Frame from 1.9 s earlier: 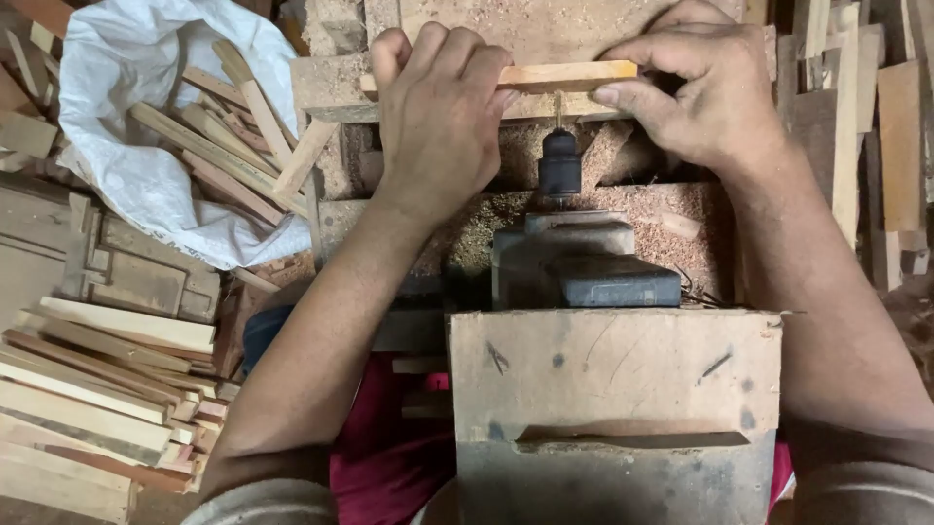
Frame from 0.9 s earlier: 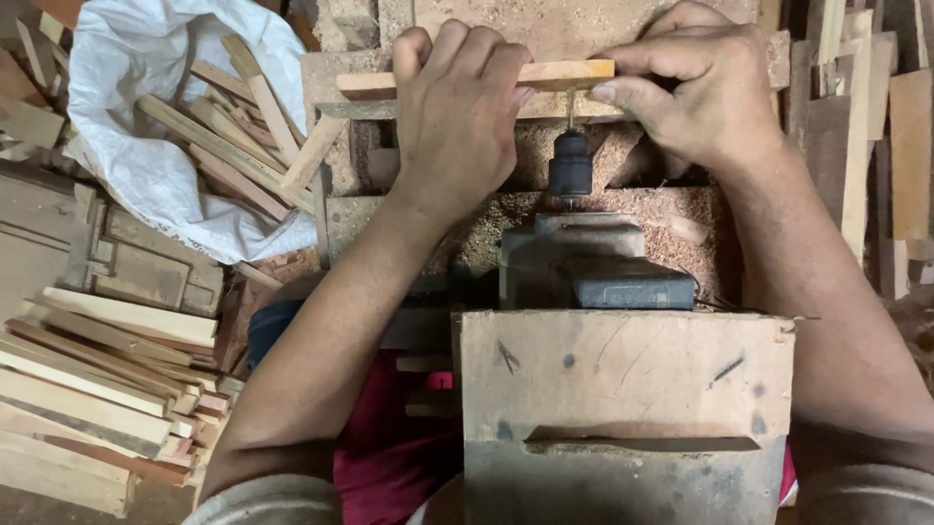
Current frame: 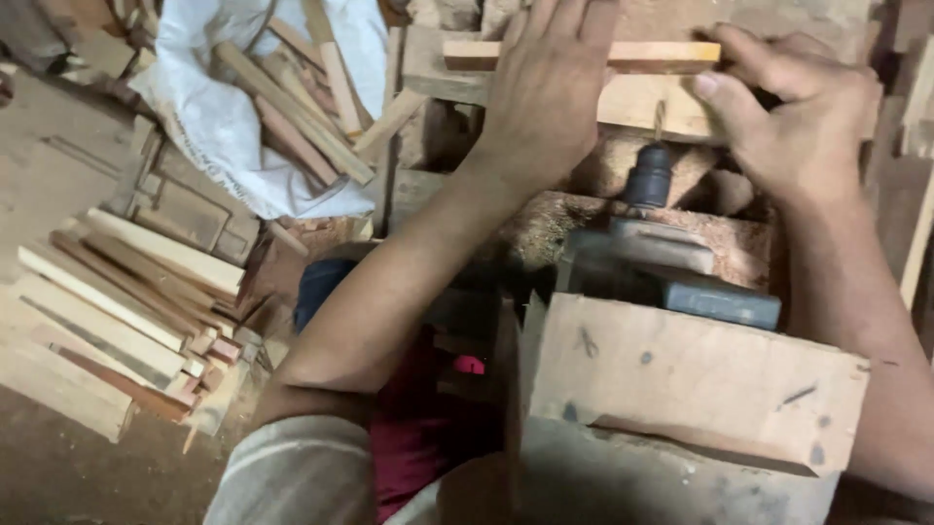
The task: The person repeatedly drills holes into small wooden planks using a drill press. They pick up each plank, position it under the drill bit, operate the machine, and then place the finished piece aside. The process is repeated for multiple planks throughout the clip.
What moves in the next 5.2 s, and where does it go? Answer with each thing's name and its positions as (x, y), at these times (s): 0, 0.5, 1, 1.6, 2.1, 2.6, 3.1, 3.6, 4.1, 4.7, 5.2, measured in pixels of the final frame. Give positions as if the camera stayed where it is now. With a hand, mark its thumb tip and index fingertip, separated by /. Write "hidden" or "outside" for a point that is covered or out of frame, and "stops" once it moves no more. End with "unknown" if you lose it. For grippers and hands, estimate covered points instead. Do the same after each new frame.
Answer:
reddish-brown plank with orange tip: (581, 55) (300, 108) hidden hidden hidden hidden (300, 144) stops
long pale plank with grey streak: hidden hidden hidden hidden outside outside (809, 124) (759, 94) (766, 110) (767, 116) (755, 125)
left hand: (608, 62)/outside (310, 118)/(321, 112) (314, 141)/(310, 136) (441, 62)/(444, 33) (501, 80)/(510, 54) (497, 32)/(502, 6) (598, 53)/(604, 22) (586, 81)/(588, 56) (595, 99)/(603, 75) (590, 105)/(600, 84) (590, 109)/(597, 96)
right hand: (699, 70)/(719, 32) (722, 88)/(731, 46) (724, 87)/(725, 52) (931, 97)/outside (915, 265)/(933, 257) outside (754, 155)/(799, 96) (717, 111)/(772, 72) (730, 119)/(786, 96) (729, 121)/(775, 104) (725, 142)/(782, 117)

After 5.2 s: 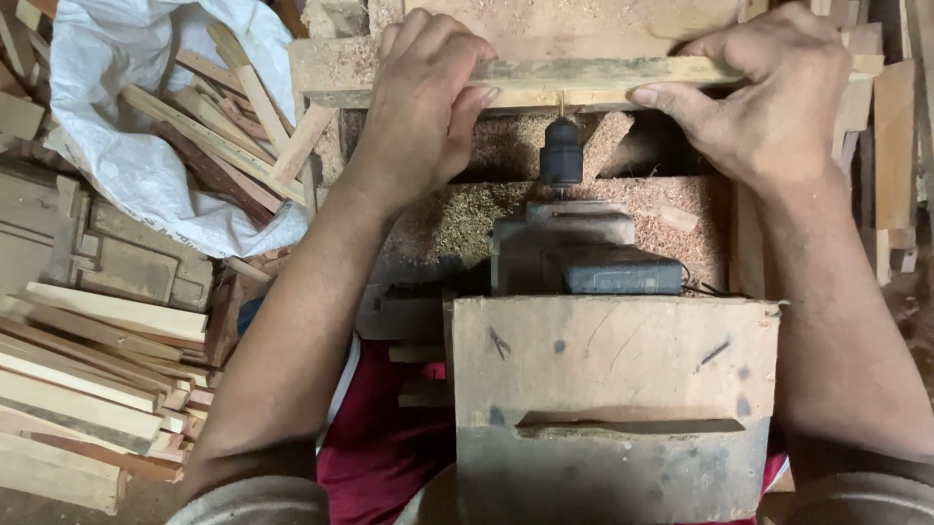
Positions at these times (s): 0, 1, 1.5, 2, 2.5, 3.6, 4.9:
long pale plank with grey streak: (645, 71) (621, 57) (598, 51) (593, 58) (574, 55) (530, 57) (489, 81)
left hand: (483, 84)/(488, 69) (515, 72)/(503, 49) (485, 58)/(492, 48) (473, 66)/(468, 57) (515, 62)/(497, 40) (488, 58)/(463, 42) (510, 81)/(497, 69)
right hand: (630, 94)/(681, 59) (599, 78)/(647, 49) (609, 67)/(649, 33) (639, 73)/(689, 41) (609, 74)/(659, 46) (634, 68)/(663, 40) (606, 93)/(629, 56)

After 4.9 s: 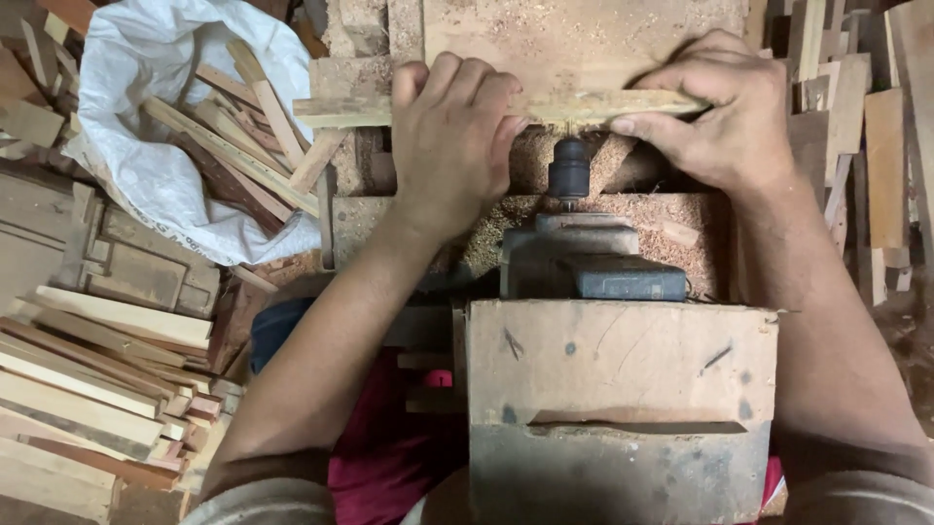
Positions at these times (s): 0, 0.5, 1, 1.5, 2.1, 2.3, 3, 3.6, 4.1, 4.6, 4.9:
long pale plank with grey streak: (504, 108) (434, 25) (234, 162) (252, 121) stops
short yellow plank: (884, 169) (884, 169) (884, 169) (884, 169) (884, 169) (899, 168) outside (596, 71) outside (655, 67) (658, 72)
left hand: (523, 109)/(510, 97) (368, 70)/(355, 42) (276, 173)/(278, 180) (258, 114)/(262, 129) (400, 74)/(397, 57) (399, 90)/(405, 71) (383, 60)/(384, 40) (482, 65)/(485, 21) (547, 94)/(552, 69) (538, 83)/(544, 66) (537, 90)/(548, 63)
right hand: (611, 120)/(632, 87) (653, 74)/outside unknown

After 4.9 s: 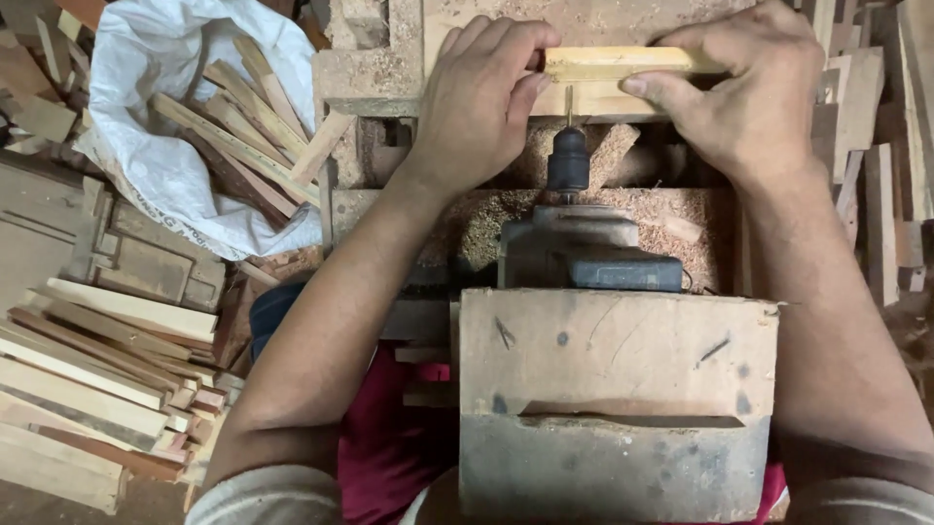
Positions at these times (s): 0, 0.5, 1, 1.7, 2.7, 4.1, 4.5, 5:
short yellow plank: (668, 61) (667, 59) (668, 71) (667, 62) (665, 92) (636, 74) (610, 64) (598, 70)
left hand: (542, 80)/(553, 51) (542, 72)/(557, 30) (541, 87)/(552, 65) (542, 68)/(556, 35) (539, 107)/(551, 85) (537, 87)/(536, 70) (512, 74)/(507, 53) (508, 83)/(502, 58)
right hand: (622, 81)/(661, 39) (629, 78)/(662, 26) (638, 89)/(671, 55) (635, 81)/(667, 41) (632, 102)/(665, 78) (604, 90)/(639, 57) (616, 80)/(645, 52) (609, 82)/(632, 63)

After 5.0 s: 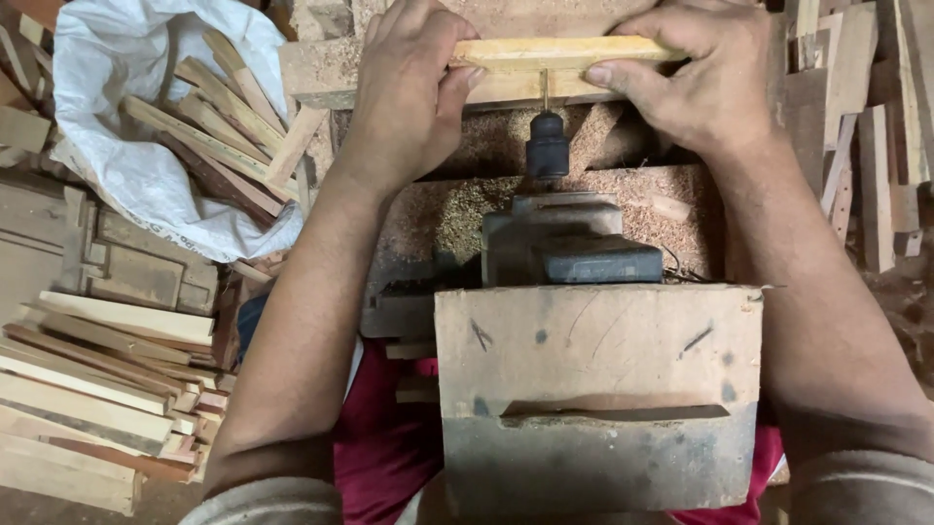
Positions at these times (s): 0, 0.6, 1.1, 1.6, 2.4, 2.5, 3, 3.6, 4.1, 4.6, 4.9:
short yellow plank: (572, 51) (569, 56) (542, 34) (536, 52) (503, 34) (502, 39) (505, 55) (469, 49) (468, 62) (467, 52) (313, 78)
left hand: (479, 70)/(471, 44) (480, 79)/(473, 56) (456, 49)/(473, 25) (494, 65)/(485, 45) (456, 53)/(452, 21) (494, 52)/(488, 14) (496, 55)/(488, 45) (500, 53)/(496, 38) (492, 70)/(493, 55) (497, 51)/(499, 24) (305, 0)/(313, 26)
right hand: (585, 62)/(608, 41) (586, 70)/(610, 44) (597, 48)/(613, 17) (585, 63)/(602, 41) (594, 43)/(601, 16) (590, 47)/(600, 22) (591, 63)/(601, 34) (562, 54)/(573, 24) (563, 69)/(572, 40) (569, 55)/(571, 24) (592, 33)/outside

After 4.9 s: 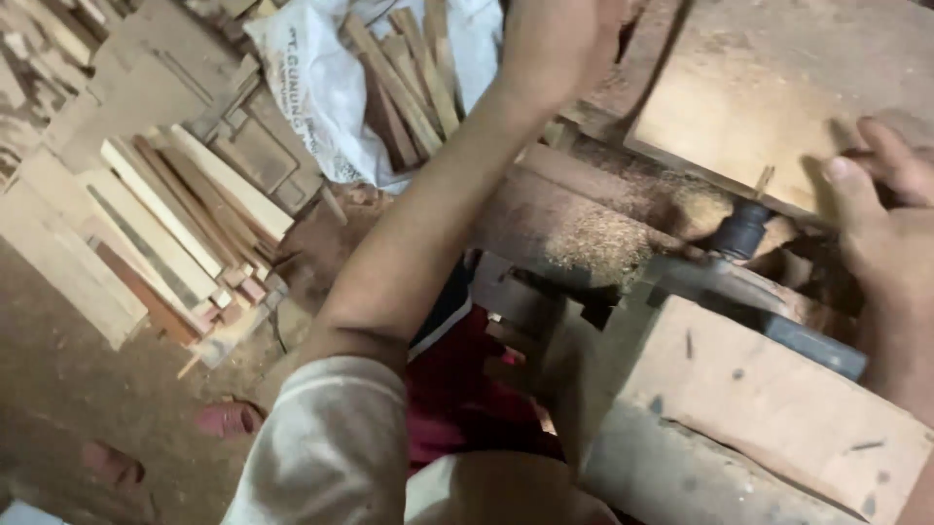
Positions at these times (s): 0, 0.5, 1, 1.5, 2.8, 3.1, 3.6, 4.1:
short yellow plank: (547, 74) (410, 38) (452, 70) stops
pale plank with bark edge: hidden hidden hidden hidden outside outside (917, 165) (885, 185)
left hand: (612, 16)/(600, 37) (418, 78)/(401, 58) (473, 39)/(468, 18) (684, 77)/(691, 56) (833, 119)/(786, 166) (766, 114)/(791, 66) (768, 125)/(795, 63) (757, 146)/(769, 126)
right hand: (832, 157)/(860, 127) (836, 166)/(867, 137) (833, 169)/(855, 144) outside outside outside (880, 165)/(901, 135) (828, 187)/(884, 170)

